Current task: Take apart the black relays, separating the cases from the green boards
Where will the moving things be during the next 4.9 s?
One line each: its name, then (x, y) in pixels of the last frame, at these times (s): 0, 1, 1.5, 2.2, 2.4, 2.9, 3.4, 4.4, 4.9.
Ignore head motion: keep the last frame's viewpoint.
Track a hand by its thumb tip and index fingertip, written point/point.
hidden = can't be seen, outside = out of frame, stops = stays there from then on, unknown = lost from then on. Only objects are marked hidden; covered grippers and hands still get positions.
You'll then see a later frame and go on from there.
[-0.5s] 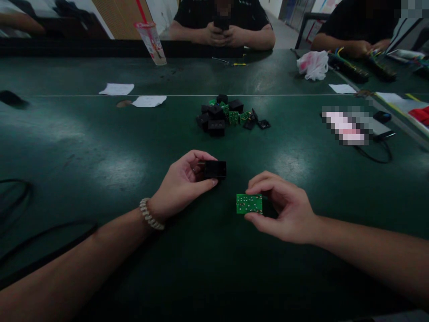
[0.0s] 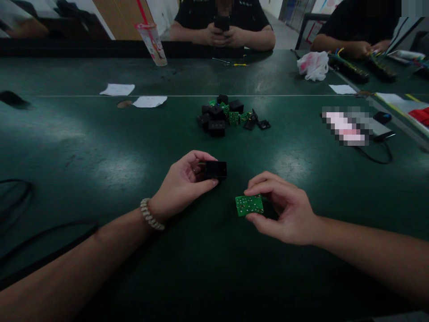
right hand: (248, 219)/(244, 198) (250, 220)/(247, 197) (247, 226)/(249, 200) (250, 224)/(245, 199) (251, 225)/(248, 201) (251, 226)/(251, 202) (252, 224)/(255, 200) (252, 226)/(261, 203) (252, 228)/(262, 202)

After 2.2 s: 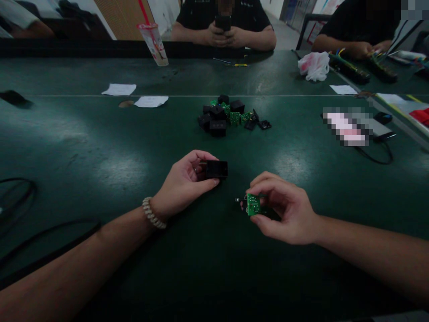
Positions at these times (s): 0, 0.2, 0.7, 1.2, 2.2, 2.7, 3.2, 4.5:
right hand: (252, 223)/(246, 197) (252, 224)/(249, 200) (252, 224)/(252, 200) (253, 223)/(257, 198) (253, 224)/(263, 202) (253, 226)/(263, 200) (254, 226)/(264, 203) (254, 216)/(250, 192)

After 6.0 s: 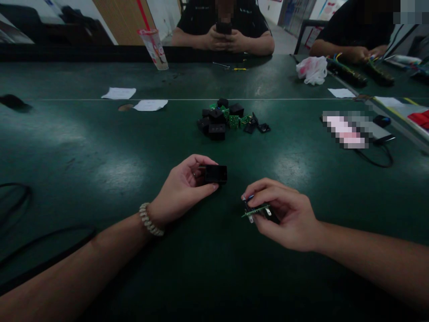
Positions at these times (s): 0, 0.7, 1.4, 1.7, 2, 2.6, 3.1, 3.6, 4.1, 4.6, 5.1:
green relay circuit board: (255, 208) (252, 207) (249, 209) (248, 208) (247, 208) (246, 207) (246, 207) (250, 204) (253, 205) stops
right hand: (252, 219)/(248, 211) (254, 221)/(246, 209) (252, 222)/(250, 202) (251, 223)/(251, 202) (251, 222)/(252, 202) (251, 220)/(249, 207) (254, 213)/(248, 211) (248, 228)/(251, 205) (250, 218)/(253, 203) (248, 222)/(246, 200) (249, 223)/(246, 198)

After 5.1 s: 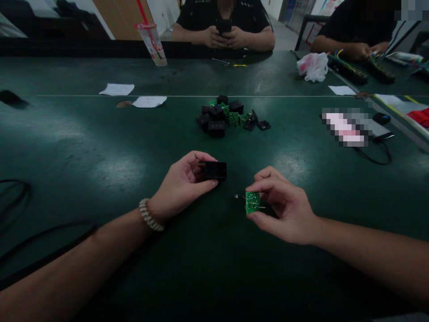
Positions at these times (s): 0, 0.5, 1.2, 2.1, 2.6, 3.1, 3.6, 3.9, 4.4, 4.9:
right hand: (248, 218)/(245, 194) (249, 219)/(246, 194) (250, 220)/(250, 196) (250, 216)/(247, 197) (251, 216)/(245, 197) (248, 217)/(245, 197) (248, 222)/(261, 194) (252, 210)/(258, 201) (254, 207)/(254, 200) (255, 207)/(249, 200)

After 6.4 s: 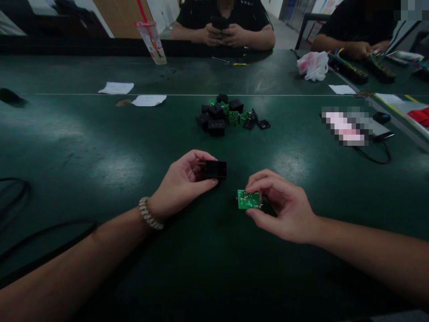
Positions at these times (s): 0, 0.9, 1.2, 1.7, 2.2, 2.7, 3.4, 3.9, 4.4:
black relay case: (215, 170) (216, 170) (217, 171) (219, 173) (220, 175) (221, 177) (223, 181) (225, 185) (226, 187)
green relay circuit board: (249, 199) (249, 195) (249, 194) (249, 191) (249, 187) (250, 183) stops
left hand: (221, 182)/(214, 162) (221, 183)/(214, 163) (221, 185)/(214, 164) (222, 187)/(217, 166) (223, 188)/(217, 167) (226, 192)/(218, 170) (226, 197)/(222, 175) (226, 201)/(222, 179) (226, 201)/(223, 182)
right hand: (248, 214)/(246, 197) (249, 207)/(250, 188) (248, 206)/(250, 188) (249, 199)/(249, 189) (249, 195)/(252, 187) (250, 191)/(254, 179) (251, 188)/(253, 175) (252, 181)/(252, 178) (256, 175)/(254, 180)

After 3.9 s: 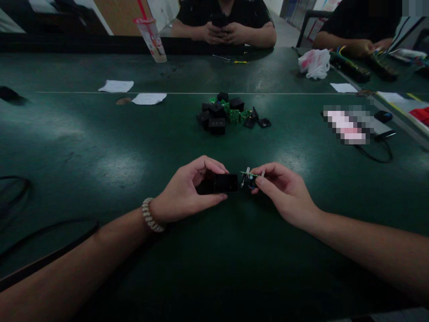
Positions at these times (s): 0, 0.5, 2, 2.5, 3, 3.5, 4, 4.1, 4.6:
right hand: (253, 179)/(253, 176) (257, 173)/(255, 178) (254, 190)/(252, 176) (250, 196)/(256, 181) (252, 195)/(257, 184) (251, 197)/(248, 177) (253, 194)/(250, 172) stops

